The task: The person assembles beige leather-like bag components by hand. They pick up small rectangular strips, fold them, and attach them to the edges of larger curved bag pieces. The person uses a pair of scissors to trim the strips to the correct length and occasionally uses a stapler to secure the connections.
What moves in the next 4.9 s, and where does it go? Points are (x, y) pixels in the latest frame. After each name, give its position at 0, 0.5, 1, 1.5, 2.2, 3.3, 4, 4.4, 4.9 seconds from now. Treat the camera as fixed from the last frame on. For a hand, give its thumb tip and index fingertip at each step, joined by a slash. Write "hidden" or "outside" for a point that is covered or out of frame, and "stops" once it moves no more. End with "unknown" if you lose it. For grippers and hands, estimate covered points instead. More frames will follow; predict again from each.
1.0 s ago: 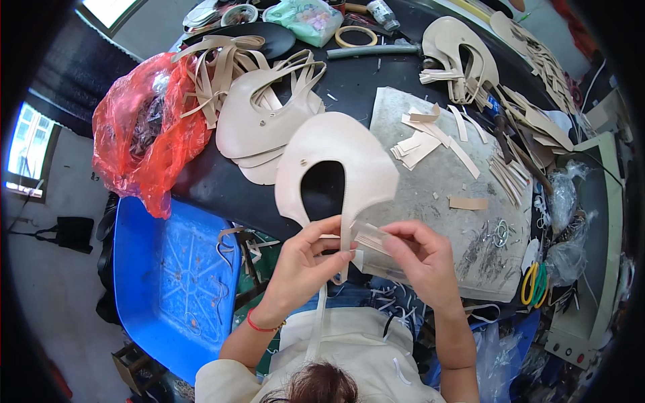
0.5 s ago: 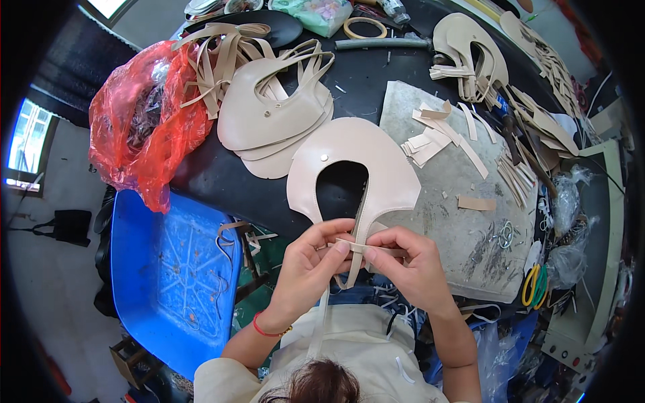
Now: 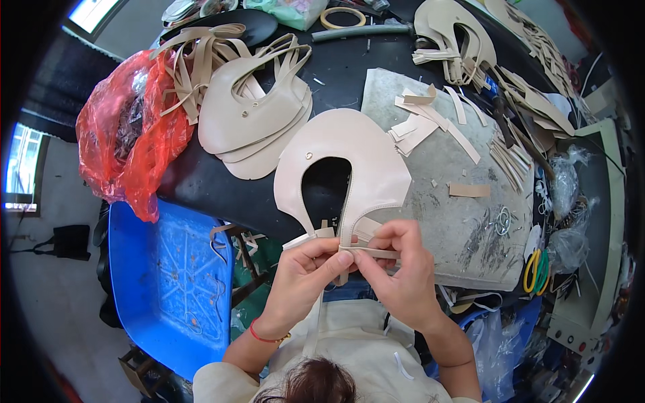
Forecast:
beige horseshoe-shaped leather piece: (341, 143) (341, 142) (347, 143) (377, 131) (374, 131) (462, 22) stops
thin beige leather strip: (367, 252) (368, 251) (367, 249) (379, 237) (365, 236) hidden hidden hidden hidden
thin beige leather strip: hidden hidden hidden hidden hidden hidden (440, 210) (417, 247) (396, 235)
left hand: (346, 256)/(355, 240) (349, 250)/(357, 240) (356, 253)/(362, 243) (380, 240)/(380, 223) (363, 238)/(367, 217) (470, 71)/(465, 52) (418, 253)/(424, 240) (417, 255)/(422, 249) (393, 240)/(398, 240)
right hand: (363, 253)/(372, 243) (374, 253)/(384, 243) (381, 256)/(390, 237) (423, 247)/(429, 233) (395, 252)/(404, 229) (522, 198)/(522, 191) (468, 228)/(469, 218) (440, 259)/(445, 249) (445, 272)/(441, 267)

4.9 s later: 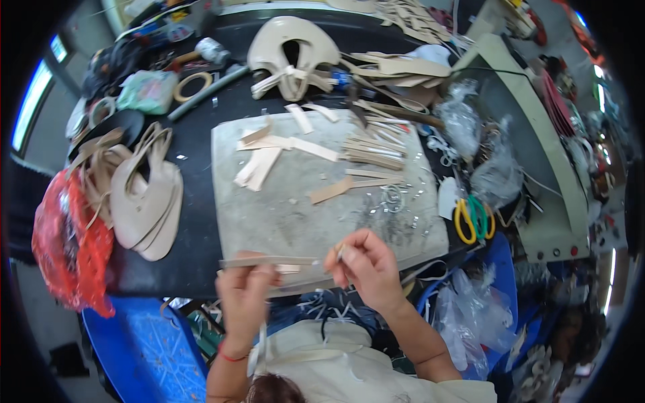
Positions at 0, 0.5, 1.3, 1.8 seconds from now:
left hand: (267, 267)/(271, 266) (261, 271)/(267, 271) (278, 266)/(288, 259) (275, 268)/(284, 259)
right hand: (332, 275)/(327, 272) (432, 245)/(427, 229) (318, 273)/(315, 257) (312, 270)/(319, 253)

